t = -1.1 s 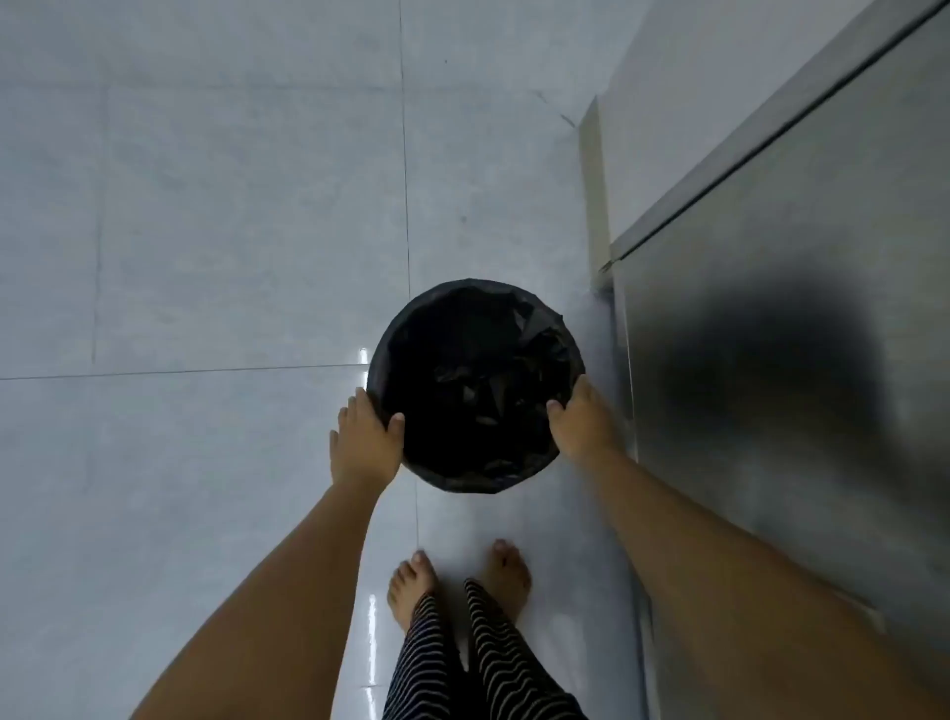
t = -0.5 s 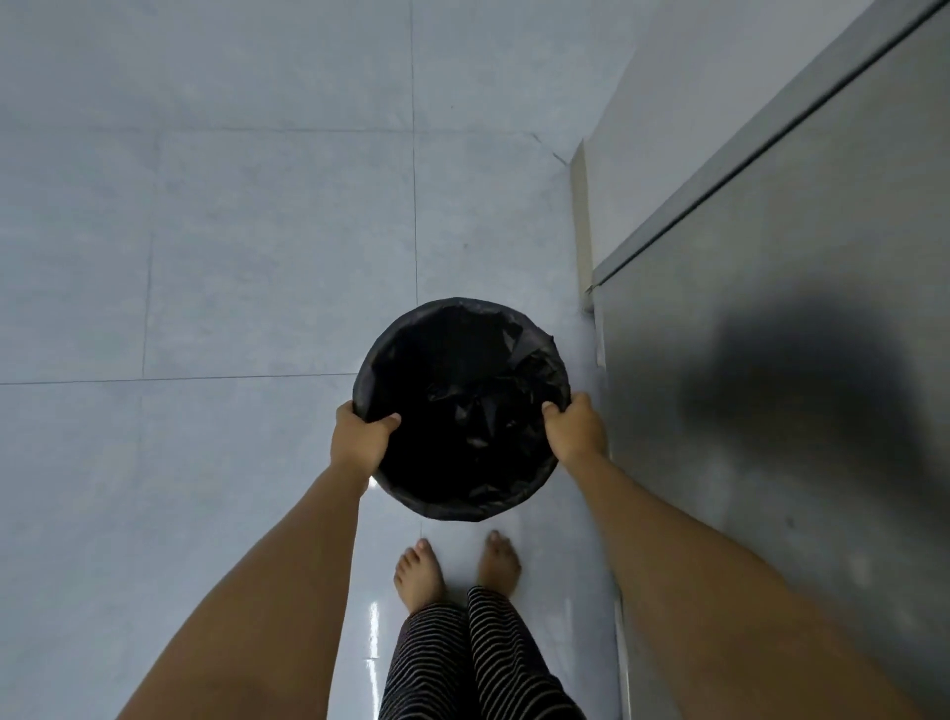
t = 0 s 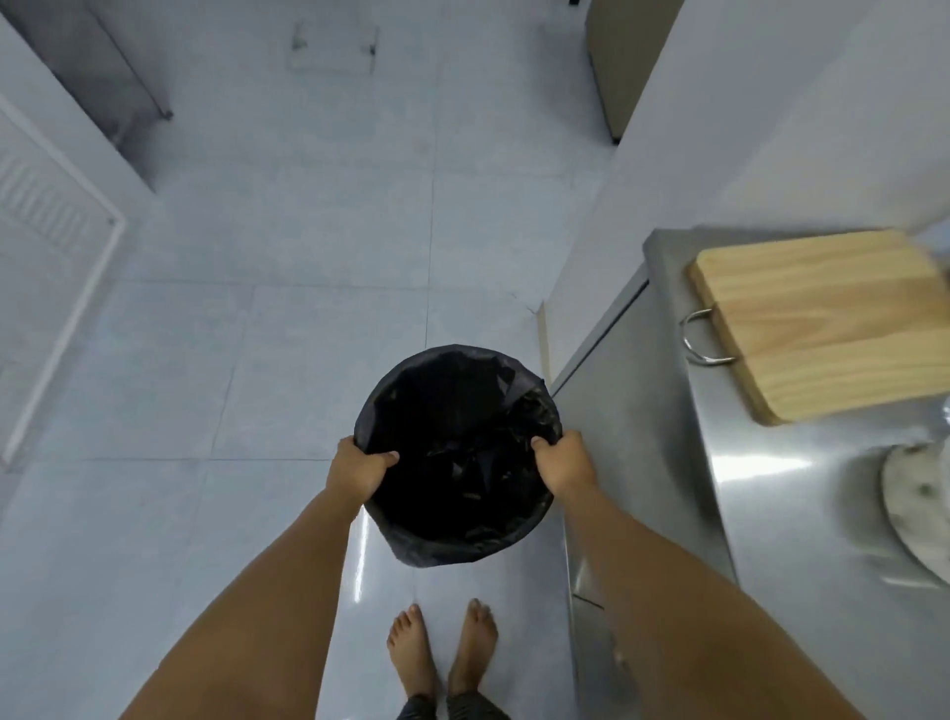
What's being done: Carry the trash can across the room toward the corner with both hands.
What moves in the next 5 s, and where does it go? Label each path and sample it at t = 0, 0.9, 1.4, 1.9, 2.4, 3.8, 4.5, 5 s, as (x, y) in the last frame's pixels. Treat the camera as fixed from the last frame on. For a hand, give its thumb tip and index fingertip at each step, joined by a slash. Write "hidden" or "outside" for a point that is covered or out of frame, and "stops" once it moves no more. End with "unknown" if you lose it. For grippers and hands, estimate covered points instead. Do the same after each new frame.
black trash can with bag liner: (459, 451) (432, 275) (437, 170) (465, 67) outside outside outside outside
left hand: (396, 456)/(369, 446) (365, 257)/(338, 257) (379, 146)/(353, 153) (419, 44)/(391, 69) outside outside outside outside
right hand: (539, 439)/(555, 445) (513, 240)/(544, 254) (506, 122)/(537, 143) (519, 24)/(544, 52) outside outside outside outside

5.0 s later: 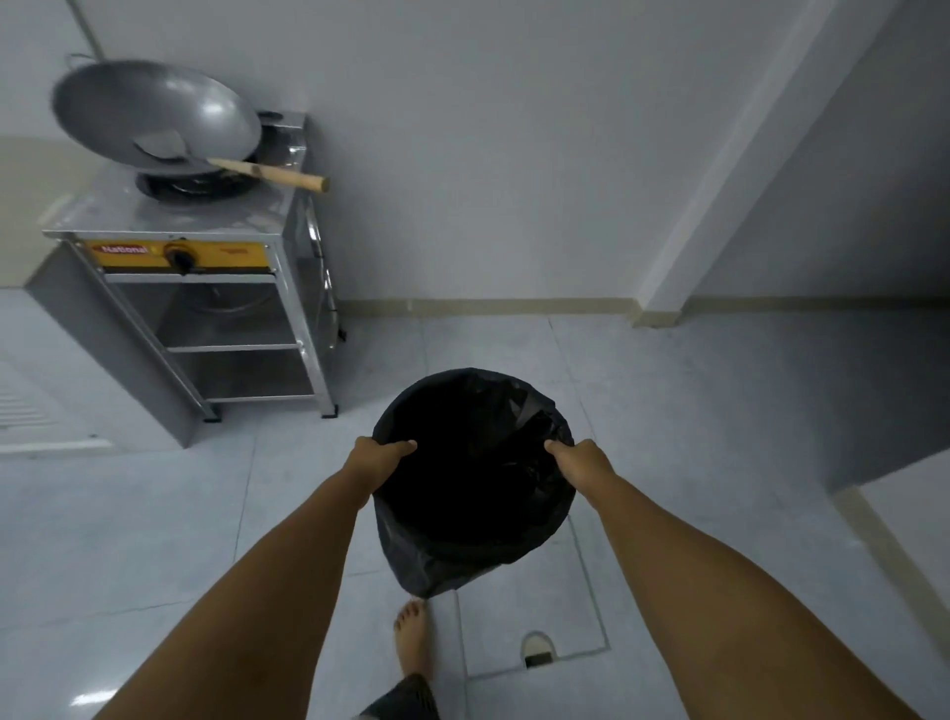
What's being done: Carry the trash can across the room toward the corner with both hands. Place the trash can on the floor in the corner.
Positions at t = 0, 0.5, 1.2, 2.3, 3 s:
black trash can with bag liner: (472, 475) (438, 343) (430, 303) (415, 339) (409, 318)
left hand: (418, 440)/(392, 446) (396, 320)/(371, 335) (399, 296)/(384, 313) (393, 344)/(371, 346) (389, 325)/(370, 326)
right hand: (544, 441)/(569, 453) (491, 318)/(514, 333) (464, 283)/(478, 295) (439, 341)/(458, 335) (434, 325)/(451, 319)

